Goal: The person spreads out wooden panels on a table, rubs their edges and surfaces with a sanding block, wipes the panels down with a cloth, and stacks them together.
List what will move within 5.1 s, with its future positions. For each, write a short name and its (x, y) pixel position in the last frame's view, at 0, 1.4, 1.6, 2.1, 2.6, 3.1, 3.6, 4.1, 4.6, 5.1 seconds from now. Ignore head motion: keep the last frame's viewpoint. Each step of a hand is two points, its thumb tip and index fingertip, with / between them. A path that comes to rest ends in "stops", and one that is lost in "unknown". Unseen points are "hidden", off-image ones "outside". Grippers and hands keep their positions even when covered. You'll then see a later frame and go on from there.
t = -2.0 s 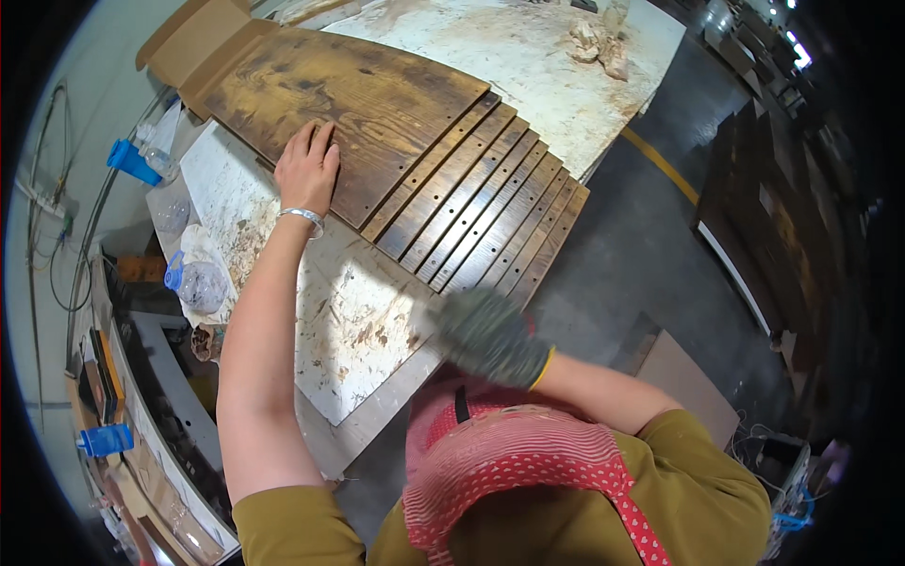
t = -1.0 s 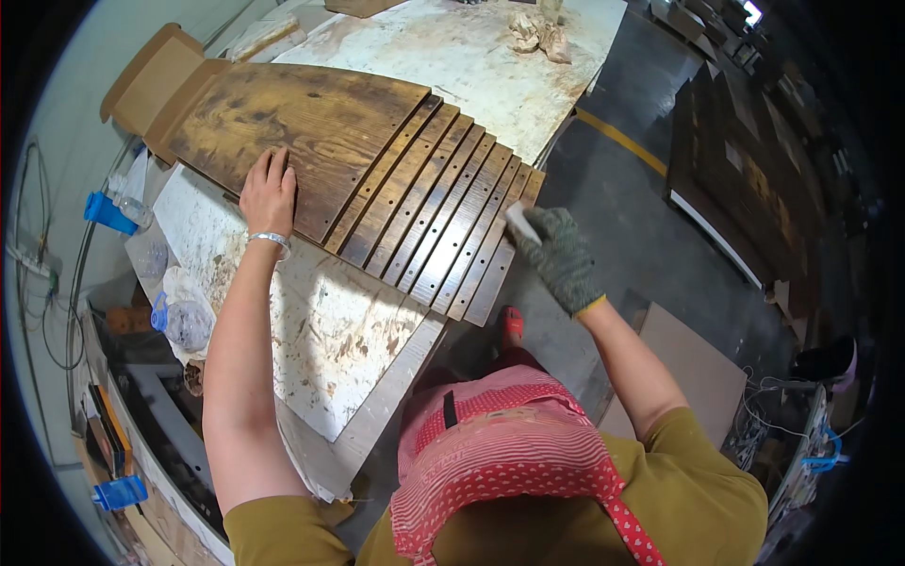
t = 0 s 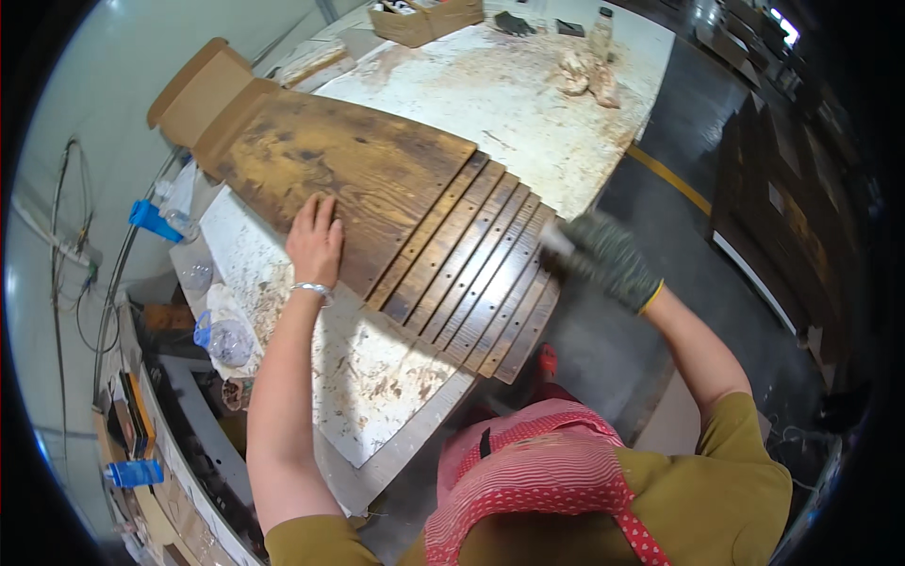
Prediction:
stained beige cloth: (587, 76) (587, 76) (575, 73) (509, 116) (524, 122) (524, 122) (402, 314) (387, 336) (406, 378) (479, 229)
left hand: (337, 223)/(329, 198) (337, 225)/(320, 201) (332, 227)/(316, 203) (330, 234)/(312, 208) unknown
right hand: (567, 264)/(559, 236) (601, 94)/(607, 72) (584, 90)/(585, 75) (519, 137)/(505, 112) (526, 135)/(522, 127) (534, 120)/(527, 108) (437, 307)/(413, 298) (427, 337)/(411, 323) (453, 384)/(419, 370) (521, 246)/(501, 229)

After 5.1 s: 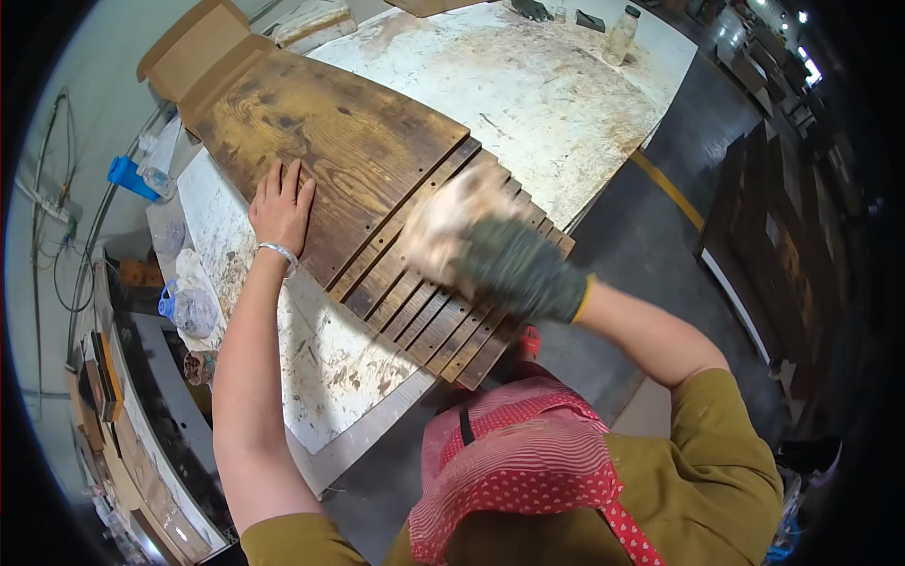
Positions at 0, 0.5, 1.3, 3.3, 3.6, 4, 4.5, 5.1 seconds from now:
stained beige cloth: (455, 224) (430, 322) (542, 250) (503, 267) (472, 341) (425, 440) (530, 249) (569, 196)
right hand: (499, 247)/(480, 226) (428, 381)/(410, 362) (553, 270)/(549, 252) (503, 332)/(492, 305) (439, 377)/(425, 358) (441, 434)/(424, 414) (538, 291)/(526, 275) (575, 215)/(560, 190)

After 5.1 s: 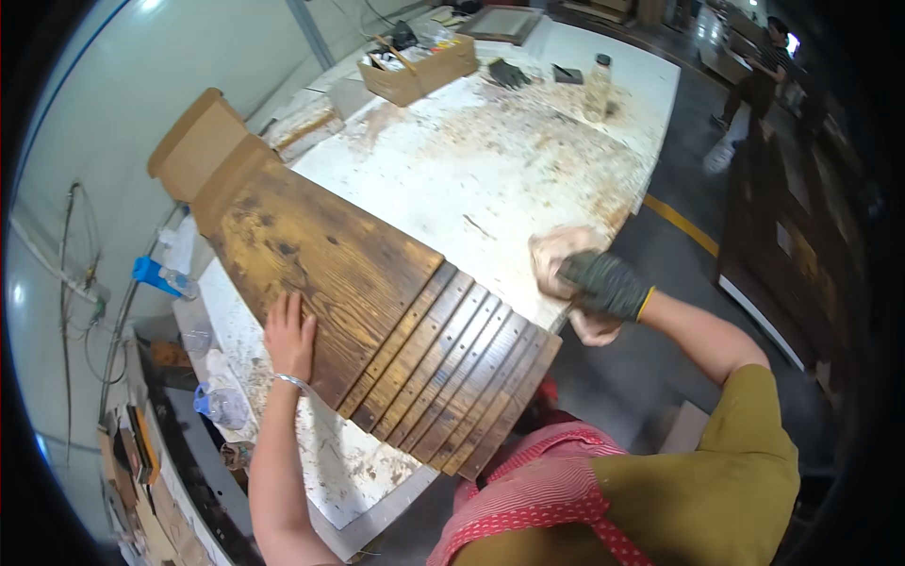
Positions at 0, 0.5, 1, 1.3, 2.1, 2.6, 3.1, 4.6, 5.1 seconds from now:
stack of brown wooden panels: (361, 297) (361, 297) (346, 277) (362, 284) (408, 278) (383, 315) (423, 249) (439, 205) (448, 217)
stained beige cloth: (568, 276) (543, 102) stops
left hand: (308, 319)/(290, 295) (292, 351)/(301, 355) (334, 321)/(352, 318) (333, 334)/(350, 329) (371, 306)/(385, 302) (353, 405)/(364, 394) (480, 377)/(488, 365) (279, 264)/(302, 277) unknown
right hand: (573, 299)/(556, 276) (387, 232)/(399, 208) (380, 250)/(383, 235) (421, 278)/(420, 259) (510, 267)/(511, 285) (480, 303)/(466, 296) (490, 190)/(485, 215) (587, 178)/(565, 197) (593, 183)/(573, 199)

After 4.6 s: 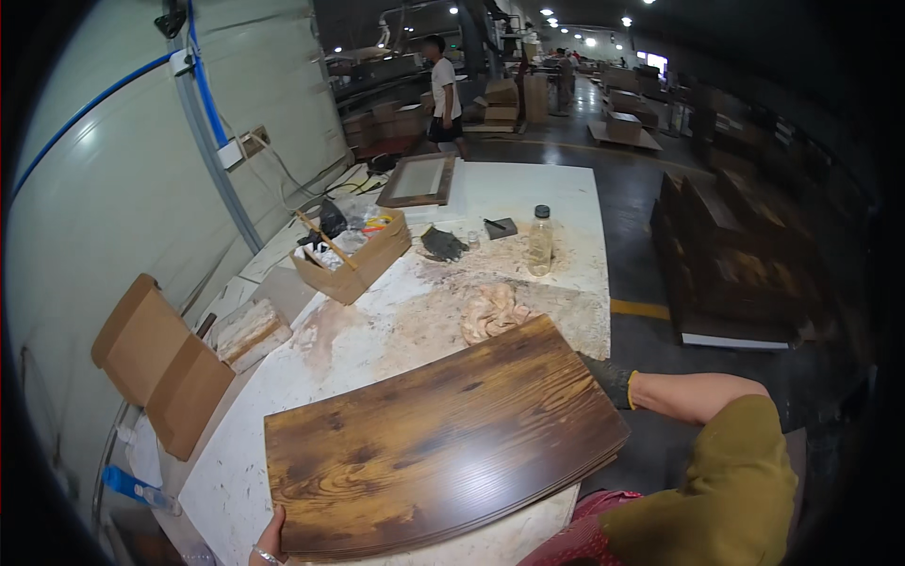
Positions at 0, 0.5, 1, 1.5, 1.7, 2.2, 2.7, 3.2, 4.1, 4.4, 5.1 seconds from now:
stack of brown wooden panels: (445, 446) (446, 441) (465, 490) (467, 490) (468, 491) (464, 490) (469, 511) (461, 517) (450, 523) (454, 528) (459, 524)
right hand: (567, 354)/(548, 376) (570, 352)/(554, 372) (511, 356)/(507, 377) (520, 328)/(510, 342) (531, 367)/(516, 380) (543, 358)/(526, 368) (596, 387)/(583, 376) (591, 365)/(576, 356) (594, 386)/(580, 360) (594, 390)/(583, 363) (602, 402)/(591, 379)

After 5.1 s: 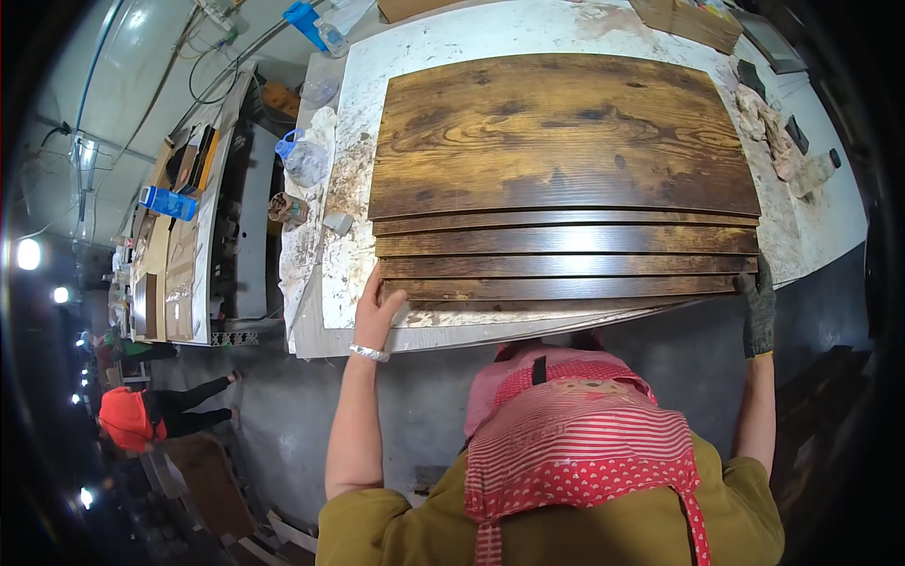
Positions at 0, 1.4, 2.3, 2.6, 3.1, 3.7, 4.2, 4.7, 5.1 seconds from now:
stack of brown wooden panels: (568, 177) (586, 199) (584, 199) (596, 203) (597, 195) (589, 195) (572, 188) (574, 181) (581, 183)
left hand: (403, 290)/(387, 266) (401, 294)/(398, 283) (409, 299)/(394, 280) (399, 300)/(383, 280) (401, 309)/(386, 292) (398, 305)/(383, 291) (400, 304)/(397, 297) (390, 288)/(392, 282) (375, 178)/(366, 174)
right hand: (741, 274)/(752, 253) (724, 308)/(742, 286) (710, 310)/(731, 295) (705, 322)/(726, 296) (711, 308)/(725, 291) (707, 301)/(717, 295) (718, 291)/(721, 282) (731, 280)/(732, 272) (710, 169)/(709, 148)

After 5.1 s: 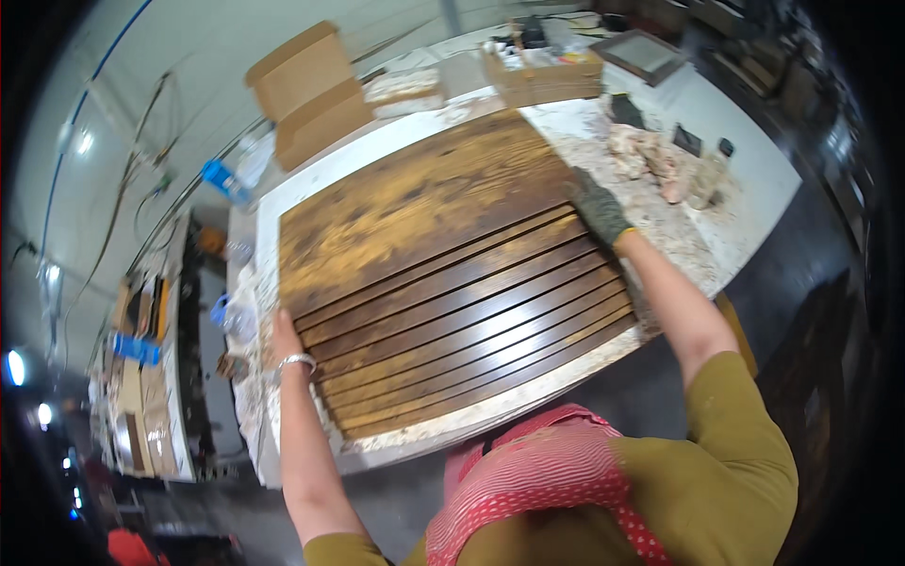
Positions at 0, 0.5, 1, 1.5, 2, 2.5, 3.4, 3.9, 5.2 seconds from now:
stack of brown wooden panels: (445, 269) (441, 268) (418, 268) stops
gray sanding block: (269, 371) (269, 371) (269, 371) (271, 367) (255, 358) (208, 346) (228, 360) (227, 375) (244, 373)
left hand: (282, 313)/(277, 309) (286, 308)/(278, 309) (302, 378)/(302, 367) (228, 370)/(225, 364) (216, 364)/(214, 365) (208, 363)/(208, 367) (229, 378)/(231, 379) (224, 390)/(225, 393) (231, 401)/(230, 401)
right hand: (574, 198)/(569, 177) (581, 200)/(581, 183) (403, 318)/(395, 292) (282, 373)/(285, 367) (264, 368)/(269, 353) (221, 361)/(213, 344) (234, 358)/(232, 364) (236, 363)/(234, 373) (252, 359)/(248, 373)

